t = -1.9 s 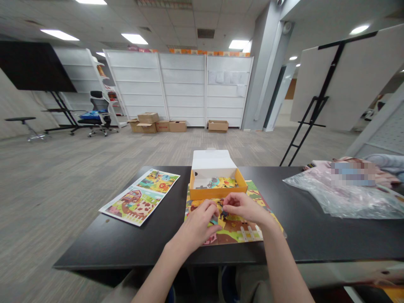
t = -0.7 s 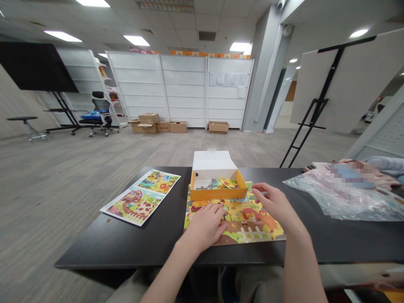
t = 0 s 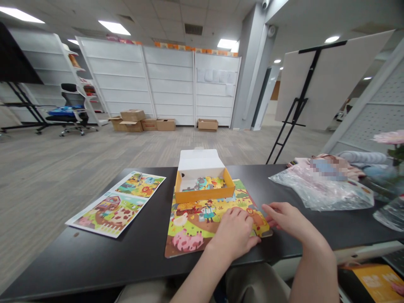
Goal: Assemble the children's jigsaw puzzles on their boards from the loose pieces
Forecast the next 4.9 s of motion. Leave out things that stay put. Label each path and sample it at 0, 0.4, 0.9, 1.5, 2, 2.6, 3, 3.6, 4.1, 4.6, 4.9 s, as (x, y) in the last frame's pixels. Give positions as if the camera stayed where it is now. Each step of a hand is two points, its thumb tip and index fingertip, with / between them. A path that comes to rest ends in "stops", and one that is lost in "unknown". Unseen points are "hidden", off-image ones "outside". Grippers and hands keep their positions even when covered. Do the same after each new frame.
yellow and orange puzzle piece: (260, 222) (259, 219) (234, 190) hidden hidden hidden hidden hidden hidden hidden hidden
yellow puzzle piece: hidden hidden hidden (226, 208) (226, 208) (228, 208) (226, 212) (220, 180) (217, 183) stops
left hand: (262, 242)/(251, 228) (261, 241)/(254, 226) (225, 214)/(222, 211) (220, 225)/(218, 218) (223, 221)/(222, 217) (222, 216)/(223, 214) (226, 221)/(224, 212) (223, 222)/(218, 216) (232, 222)/(227, 216) (234, 214)/(233, 212) (237, 216)/(234, 211)
right hand: (260, 208)/(264, 217) (258, 214)/(261, 210) (242, 186)/(238, 184) (231, 193)/(229, 195) (234, 201)/(233, 209) (229, 201)/(230, 207) (226, 212)/(228, 209) (226, 182)/(228, 181) (244, 199)/(243, 203) (244, 200)/(245, 206) (240, 202)/(242, 202)

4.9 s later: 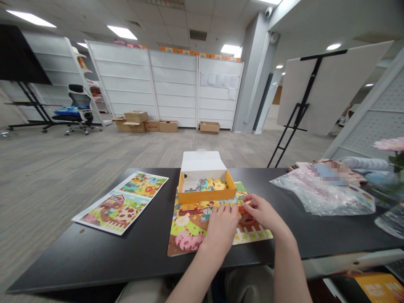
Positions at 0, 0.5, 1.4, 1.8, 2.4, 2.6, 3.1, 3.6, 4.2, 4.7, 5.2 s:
orange puzzle box with white lid: (207, 185) (207, 185) (207, 185) (207, 185) (206, 186) (206, 185) (186, 186) (162, 186) (182, 189) (165, 184) (156, 185)
orange lion puzzle piece: (244, 211) (231, 188) (216, 183) (216, 183) hidden hidden hidden hidden hidden hidden hidden
yellow-green puzzle piece: hidden hidden (250, 206) (250, 204) (223, 182) hidden hidden hidden hidden hidden hidden
small green puzzle piece: hidden hidden hidden hidden hidden hidden (243, 196) (247, 193) (205, 186) hidden hidden
left hand: (238, 217)/(235, 212) (227, 216)/(219, 215) (253, 225)/(249, 218) (254, 228)/(250, 218) (191, 194)/(192, 186) (189, 201)/(189, 194) (163, 201)/(161, 201) (144, 203)/(143, 204) (162, 206)/(162, 205) (152, 200)/(150, 202) (143, 201)/(140, 199)
right hand: (242, 204)/(244, 204) (238, 187)/(234, 186) (256, 203)/(256, 206) (253, 204)/(251, 198) (226, 190)/(228, 178) (243, 190)/(242, 187) (242, 198)/(247, 198) (244, 195)/(245, 194) (207, 186)/(207, 184) (231, 198)/(235, 194) (230, 203)/(232, 194)

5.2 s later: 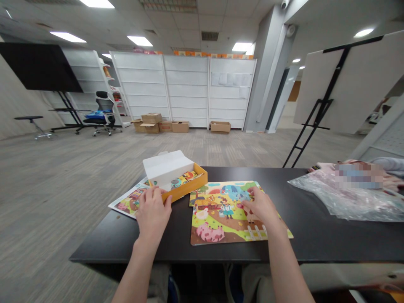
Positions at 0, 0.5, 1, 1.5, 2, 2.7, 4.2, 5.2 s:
blue elephant puzzle section: (235, 194) (233, 193) (241, 202) (248, 205) (249, 202) (244, 201) (234, 207) (229, 198)
left hand: (167, 194)/(164, 193) (218, 213)/(209, 197) (231, 228)/(218, 206) (227, 224)/(222, 211) (241, 211)/(235, 193) (242, 203)/(236, 199) (234, 217)/(228, 208) (225, 197)/(222, 193)
right hand: (246, 201)/(248, 193) (243, 198)/(246, 193) (254, 201)/(258, 198) (263, 198)/(261, 199) (259, 193)/(257, 192) (247, 191)/(245, 190) (239, 203)/(243, 213) (237, 198)/(236, 197)

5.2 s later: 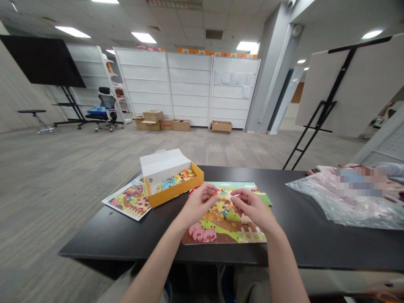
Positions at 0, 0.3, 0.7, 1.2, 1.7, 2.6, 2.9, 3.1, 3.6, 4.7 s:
blue elephant puzzle section: (222, 199) (170, 174) (171, 179) hidden hidden hidden hidden hidden hidden hidden
orange-brown puzzle pieces: (213, 214) (213, 214) (213, 214) (211, 212) (210, 210) (204, 213) (206, 214) (206, 214) (206, 212) (171, 176)
left hand: (219, 197)/(217, 193) (166, 175)/(166, 173) (175, 180)/(176, 176) (212, 219)/(210, 206) (213, 220)/(215, 200) (205, 222)/(203, 209) (208, 215)/(202, 210) (207, 216)/(202, 212) (205, 212)/(205, 207) (174, 181)/(176, 179)
right hand: (232, 198)/(231, 197) (233, 196)/(233, 194) (229, 200)/(229, 199) (222, 209)/(219, 209) (217, 211)/(222, 206) (218, 210)/(216, 210) (217, 210)/(215, 212) (216, 209)/(212, 206) (211, 211)/(206, 205) (220, 204)/(216, 200)

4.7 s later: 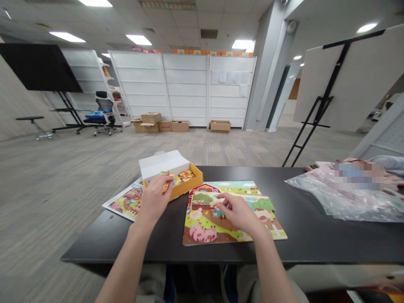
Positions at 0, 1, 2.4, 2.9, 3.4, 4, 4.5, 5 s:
green treetop puzzle section: (262, 204) (257, 198) (237, 191) (218, 190) (170, 175) (170, 183) (170, 183) hidden
cream and blue puzzle section: (234, 200) (234, 200) (234, 200) (234, 200) (234, 200) (224, 210) (223, 208) (223, 204)
cream puzzle piece with green tree: (202, 199) (202, 199) (202, 199) (202, 199) (202, 199) (185, 205) (183, 211) (183, 211)
left hand: (172, 183)/(174, 181) (222, 218)/(224, 210) (224, 200)/(220, 190) (219, 194)/(215, 188) (165, 174)/(164, 163) (219, 220)/(222, 200) (217, 220)/(221, 198) (218, 205)/(219, 195)
right hand: (219, 204)/(215, 200) (263, 194)/(262, 194) (235, 187)/(236, 188) (221, 194)/(218, 188) (232, 200)/(232, 197) (230, 213)/(228, 201) (229, 210)/(224, 196) (227, 200)/(227, 193)

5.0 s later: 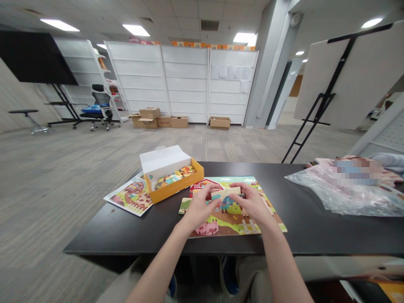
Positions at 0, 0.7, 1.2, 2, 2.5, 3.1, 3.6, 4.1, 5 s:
orange puzzle box with white lid: (173, 177) (173, 177) (173, 177) (173, 177) (173, 177) (173, 177) (173, 177) (175, 175) (187, 167)
cream and blue puzzle section: (227, 198) (229, 194) (225, 192) (217, 200) (220, 197) (222, 190) (206, 177) (173, 178) hidden
cream puzzle piece with green tree: (186, 205) (186, 205) (198, 203) (204, 204) (196, 204) (213, 191) (195, 176) hidden hidden
left hand: (220, 200)/(222, 190) (226, 193)/(226, 188) (209, 207)/(213, 192) (210, 208)/(217, 192) (198, 212)/(202, 194) (223, 193)/(218, 183) (199, 178)/(194, 170) (167, 172)/(166, 170) (184, 183)/(187, 179)
right hand: (229, 194)/(229, 188) (231, 190)/(231, 188) (227, 190)/(225, 186) (218, 196)/(216, 198) (221, 192)/(221, 194) (224, 186)/(225, 184) (223, 186)/(225, 186) (219, 194)/(217, 196) (228, 190)/(226, 191)

